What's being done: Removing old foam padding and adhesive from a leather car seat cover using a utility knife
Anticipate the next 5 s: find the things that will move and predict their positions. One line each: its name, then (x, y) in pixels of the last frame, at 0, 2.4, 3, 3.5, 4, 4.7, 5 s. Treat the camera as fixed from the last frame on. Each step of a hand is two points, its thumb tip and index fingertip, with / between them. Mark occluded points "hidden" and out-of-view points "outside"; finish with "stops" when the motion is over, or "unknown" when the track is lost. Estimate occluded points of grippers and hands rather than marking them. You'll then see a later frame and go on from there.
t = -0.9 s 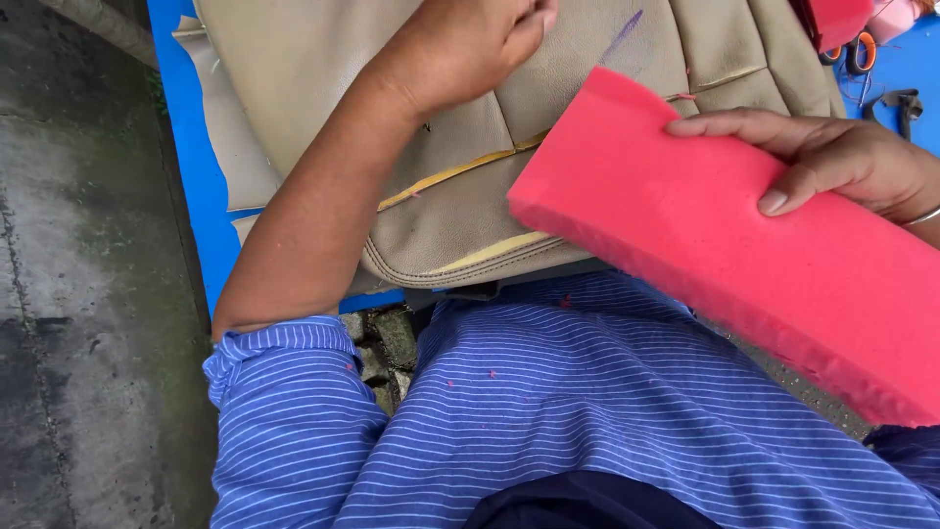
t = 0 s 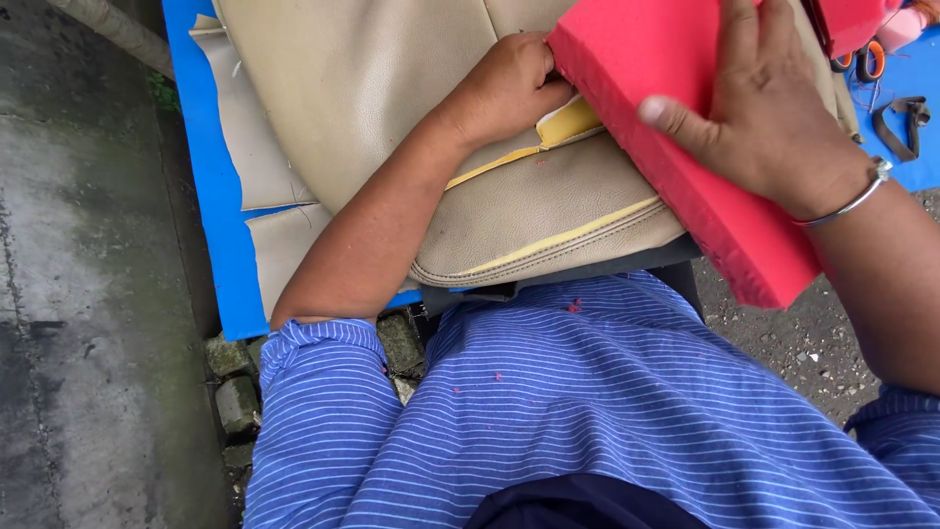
red foam block: (683, 132) (662, 138) (694, 155) (693, 211) (699, 199) (668, 232) (689, 229)
beige leather seat cover: (492, 110) (510, 96) (483, 131) (500, 125) (489, 120) (494, 106) (503, 85)
left hand: (555, 80)/(557, 76) (545, 10)/(549, 10) (592, 90)/(584, 70) (582, 76)/(568, 82) (594, 73)/(584, 77) (578, 84)/(568, 83) (560, 106)/(539, 98)
right hand: (644, 106)/outside (693, 104)/outside (667, 169)/(689, 20) (684, 226)/(633, 132) (568, 153)/(639, 109) (595, 76)/(620, 83) (581, 208)/(594, 95)

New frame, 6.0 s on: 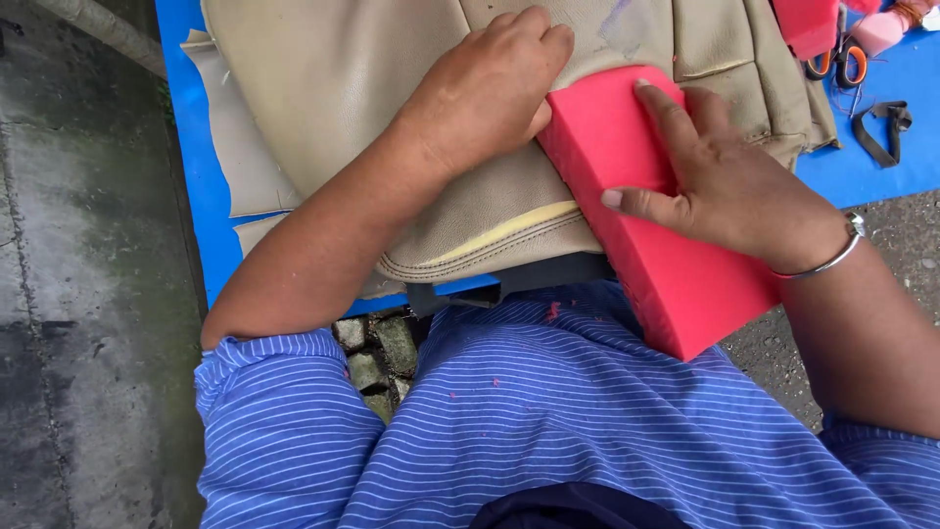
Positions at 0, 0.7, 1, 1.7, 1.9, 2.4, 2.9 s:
red foam block: (658, 213) (631, 222) (619, 209) (609, 219) (613, 198) (631, 211) (615, 235)
left hand: (528, 91)/(548, 63) (730, 120)/(708, 116) (504, 108)/(508, 72) (508, 97)/(499, 109) (513, 102)/(505, 111) (546, 282)/(541, 214) (535, 299)/(536, 280)
right hand: (614, 200)/(648, 84) (594, 159)/(612, 83) (567, 193)/(612, 76) (547, 168)/(538, 109) (560, 113)/(565, 95) (724, 351)/(691, 229) (684, 353)/(638, 267)

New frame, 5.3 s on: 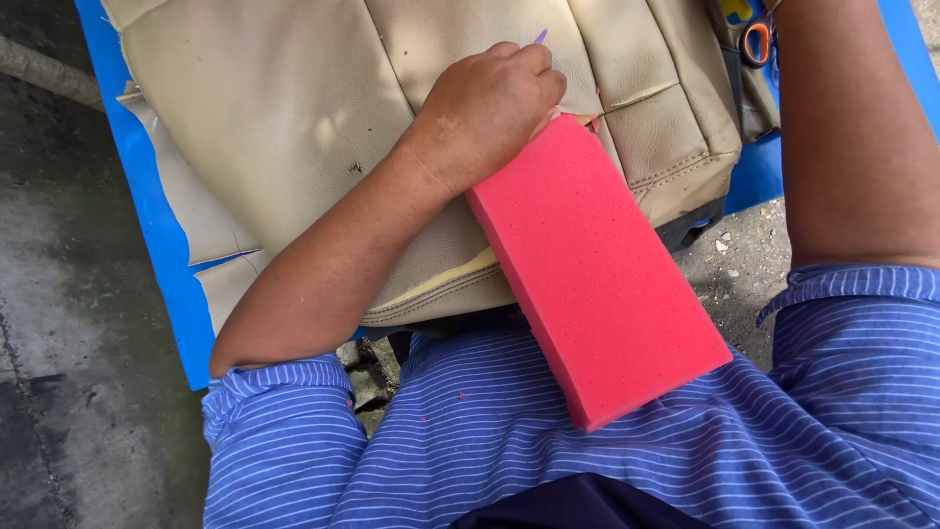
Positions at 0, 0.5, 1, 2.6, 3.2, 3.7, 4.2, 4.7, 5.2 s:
yellow utility knife: (736, 10) (740, 23) (744, 38) (573, 65) (604, 11) (639, 26) (691, 97) (643, 123) (641, 112)
beige leather seat cover: (433, 125) (429, 127) (432, 134) (415, 146) (415, 146) (415, 146) (422, 148) (416, 152) (411, 150)
left hand: (547, 104)/(534, 103) (549, 88)/(560, 95) (589, 118)/(563, 94) (552, 18)/(569, 39) (563, 24)/(589, 37) (605, 137)/(586, 99) (603, 126)/(581, 104) (602, 124)/(583, 100) (592, 105)/(573, 96)

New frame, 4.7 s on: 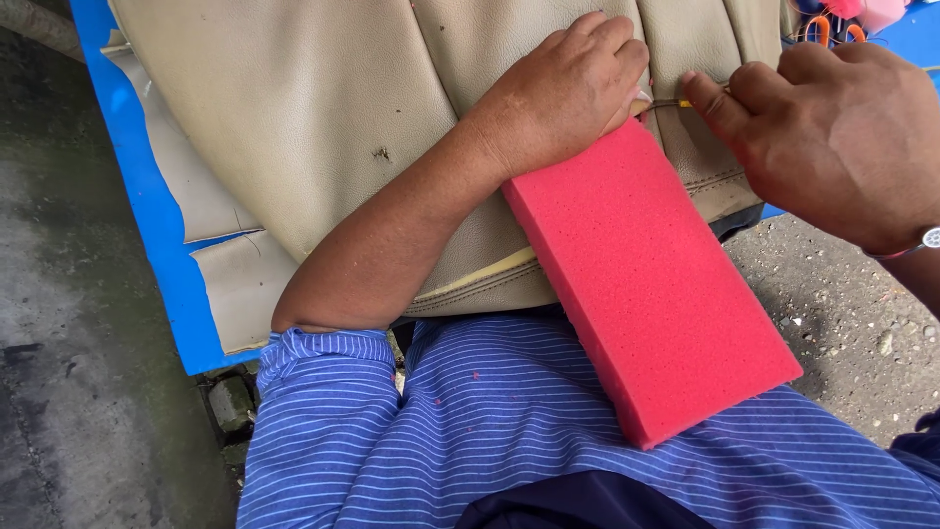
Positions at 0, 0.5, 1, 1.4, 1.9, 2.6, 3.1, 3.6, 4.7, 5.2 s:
yellow utility knife: (690, 101) (688, 90) (685, 84) (710, 94) (752, 84) (700, 103) (696, 102) (744, 107) (682, 112) (686, 132)
beige leather seat cover: (448, 118) (445, 114) (445, 109) (446, 113) (445, 109) (459, 105) (455, 103) (455, 101) (466, 94) (465, 93)
left hand: (643, 100)/(627, 72) (638, 78)/(621, 66) (627, 61)/(612, 61) (632, 51)/(611, 56) (624, 84)/(611, 76) (660, 96)/(635, 73) (664, 85)/(646, 67) (653, 69)/(636, 63) (647, 86)/(638, 79) (640, 80)/(633, 77)
right hand: (744, 115)/(691, 70) (740, 104)/(688, 60) (729, 89)/(685, 58) (715, 93)/(671, 69) (793, 108)/(753, 52) (706, 119)/(696, 70) (697, 114)/(722, 106) (748, 114)/(751, 100) (696, 139)/(706, 117) (699, 159)/(701, 140)

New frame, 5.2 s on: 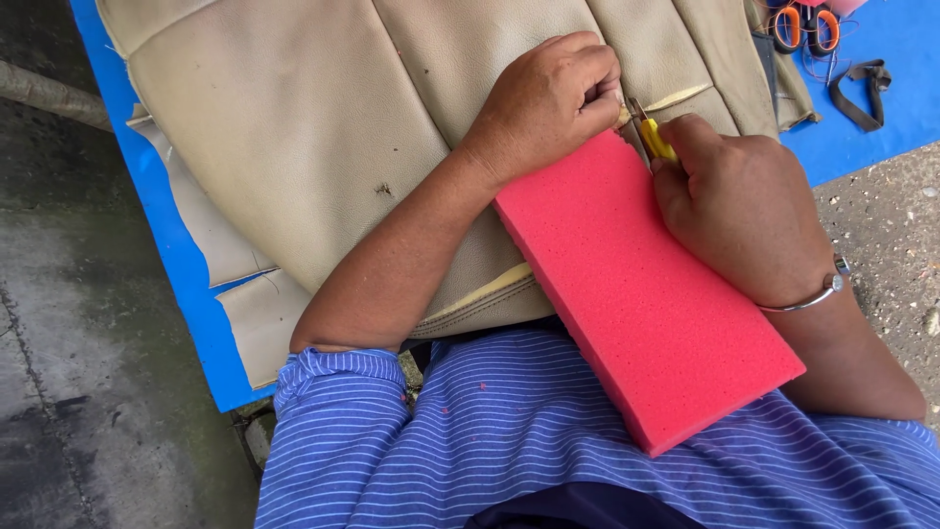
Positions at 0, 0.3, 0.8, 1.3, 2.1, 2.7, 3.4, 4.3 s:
yellow utility knife: (656, 141) (657, 128) (674, 145) (694, 112) (686, 131) (664, 128) (687, 131) (668, 123)
right hand: (672, 165)/(673, 146) (661, 154)/(662, 115) (683, 170)/(651, 116) (695, 144)/(684, 117) (684, 157)/(675, 73) (675, 152)/(699, 129) (686, 156)/(724, 163) (676, 146)/(717, 150)

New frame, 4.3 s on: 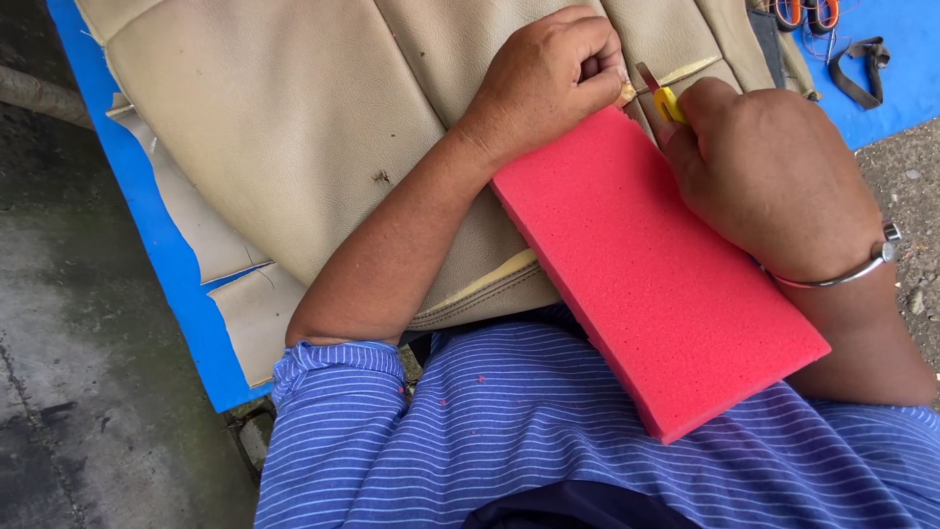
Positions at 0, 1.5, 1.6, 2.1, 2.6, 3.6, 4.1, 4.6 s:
yellow utility knife: (668, 106) (730, 82) (721, 85) (677, 79) (670, 67) (666, 52) (660, 63) (676, 46)
left hand: (608, 80)/(604, 80) (628, 95)/(614, 91) (626, 87)/(610, 84) (623, 71)/(611, 66) (616, 66)/(606, 61) (613, 53)/(603, 51) (617, 48)/(606, 52) (614, 42)/(602, 47)
right hand: (677, 128)/(717, 132) (748, 94)/(745, 57) (750, 91)/(725, 53) (709, 71)/(682, 50) (721, 54)/(676, 41) (726, 39)/(673, 20) (703, 43)/(666, 33) (704, 30)/(680, 15)

